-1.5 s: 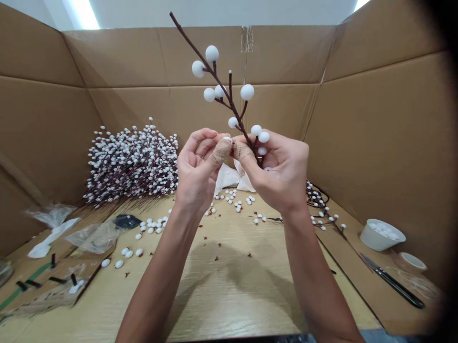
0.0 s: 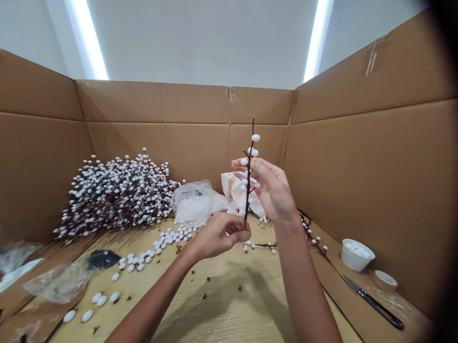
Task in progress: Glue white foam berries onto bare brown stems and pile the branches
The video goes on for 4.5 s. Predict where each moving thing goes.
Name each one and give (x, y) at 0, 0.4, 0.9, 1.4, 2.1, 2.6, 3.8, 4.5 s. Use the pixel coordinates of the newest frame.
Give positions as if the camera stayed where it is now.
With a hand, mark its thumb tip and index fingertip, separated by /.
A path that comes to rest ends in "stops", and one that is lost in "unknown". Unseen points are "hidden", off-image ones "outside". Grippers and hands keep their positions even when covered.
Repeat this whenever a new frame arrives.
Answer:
brown branch with many white berries: (249, 174) (246, 178) (235, 194) (227, 199) (233, 191) (228, 193) (225, 194) (222, 194)
white foam berry: hidden hidden hidden (168, 234) (207, 174) (207, 180) (206, 186) (208, 187)
left hand: (250, 235)/(252, 240) (244, 232)/(249, 234) (169, 246)/(167, 247) (175, 234)/(172, 229) (204, 178)/(203, 163) (203, 182)/(204, 172) (206, 188)/(206, 182) (208, 188)/(207, 182)
right hand: (252, 161)/(242, 161) (242, 167)/(238, 168) (227, 175)/(224, 178) (215, 185)/(215, 191) (223, 182)/(219, 180) (219, 186)/(222, 195) (217, 191)/(217, 199) (216, 190)/(215, 196)

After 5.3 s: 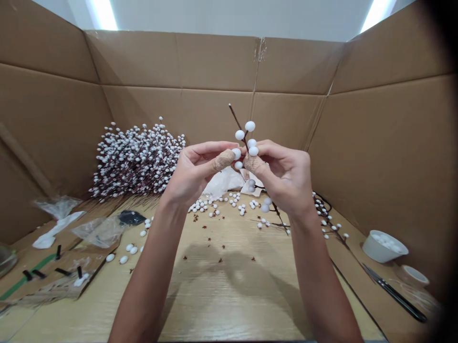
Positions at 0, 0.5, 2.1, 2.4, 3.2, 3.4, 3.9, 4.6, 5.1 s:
brown branch with many white berries: (254, 167) (220, 165) (162, 188) (182, 193) (206, 212) (210, 211) (205, 214) (200, 215) (201, 215)
white foam berry: hidden hidden hidden (221, 159) (247, 153) (246, 158) (240, 163) (235, 166) (231, 167)
left hand: (235, 156)/(235, 146) (204, 136)/(208, 136) (159, 143)/(162, 143) (193, 148)/(195, 148) (238, 176)/(236, 178) (239, 178)/(237, 178) (238, 178)/(237, 178) (231, 179)/(238, 178) (227, 177)/(234, 178)
right hand: (245, 158)/(241, 163) (220, 170)/(215, 174) (177, 202)/(181, 204) (221, 163)/(220, 153) (259, 146)/(244, 150) (255, 154)/(243, 154) (246, 160)/(240, 159) (239, 166)/(238, 165) (233, 168)/(232, 166)

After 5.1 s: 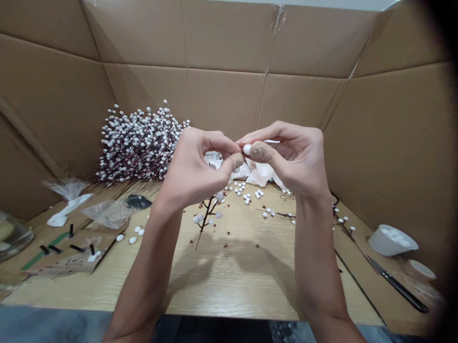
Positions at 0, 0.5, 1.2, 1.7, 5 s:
brown branch with many white berries: (211, 199) (218, 193) (151, 164) (156, 127) hidden
white foam berry: (248, 149) (246, 145) (91, 78) (146, 72) hidden
left hand: (239, 161)/(248, 161) (241, 156)/(249, 156) (116, 96)/(114, 96) outside (237, 131)/(223, 140)
right hand: (251, 148)/(248, 148) (255, 140)/(244, 141) (175, 229)/(186, 228) (145, 173)/(158, 180) (333, 148)/(338, 146)

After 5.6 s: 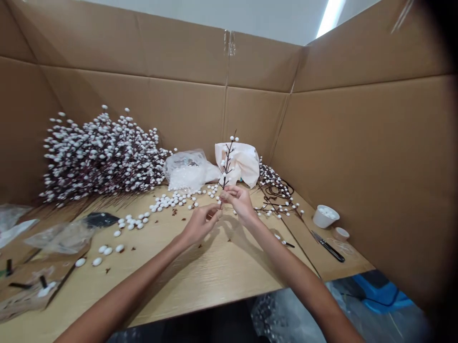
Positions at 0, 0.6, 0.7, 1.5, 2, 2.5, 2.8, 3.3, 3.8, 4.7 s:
brown branch with a few white berries: (228, 164) (215, 184) (214, 183) (211, 182) (211, 183) (212, 182) (213, 183) (214, 181) (216, 179) (212, 180)
small black glue applicator stick: (288, 244) (288, 244) (288, 244) (288, 244) (288, 244) (288, 244) (288, 244) (288, 244) (291, 240) (263, 206)
left hand: (224, 213)/(226, 212) (218, 227)/(219, 226) (217, 228)/(218, 230) (214, 229)/(217, 222) (214, 230)/(217, 225) (214, 229)/(216, 227) (216, 228)/(216, 227) stops
right hand: (220, 193)/(224, 192) (212, 208)/(215, 207) (212, 209)/(214, 207) (210, 229)/(204, 214) (207, 228)/(203, 215) (210, 220)/(211, 203) (227, 199)/(233, 181) (291, 222)/(288, 220) (293, 243)/(291, 240) (263, 205)/(263, 207)

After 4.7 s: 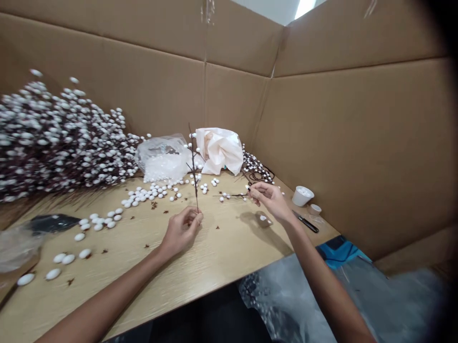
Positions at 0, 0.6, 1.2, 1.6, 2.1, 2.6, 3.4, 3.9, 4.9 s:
small black glue applicator stick: (250, 190) (201, 185) (205, 182) (201, 186) (201, 186) (204, 182) (202, 186) (218, 170) (220, 168)
right hand: (249, 189)/(249, 192) (208, 187)/(204, 188) (213, 185)/(208, 184) (208, 188)/(204, 189) (209, 188)/(205, 187) (211, 186)/(209, 183) (208, 187)/(207, 186) (226, 169)/(226, 170) (223, 170)/(223, 169)

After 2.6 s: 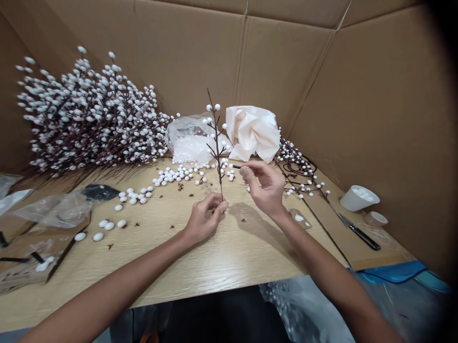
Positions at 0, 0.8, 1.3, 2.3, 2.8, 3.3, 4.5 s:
brown branch with a few white berries: (217, 145) (217, 144) (217, 145) (232, 150) (233, 149) (234, 148) (250, 158)
small black glue applicator stick: (237, 167) (233, 172) (257, 152) (258, 151) (260, 150) (281, 140) (292, 134)
left hand: (228, 205)/(226, 204) (227, 205)/(226, 204) (227, 206)/(226, 206) (231, 214)/(232, 212) (230, 214)/(233, 212) (231, 214)/(233, 213) (235, 221)/(239, 219)
right hand: (243, 172)/(241, 169) (239, 173)/(238, 172) (265, 152)/(264, 154) (260, 154)/(260, 153) (262, 153)/(263, 152) (285, 145)/(283, 142) (291, 141)/(291, 139)

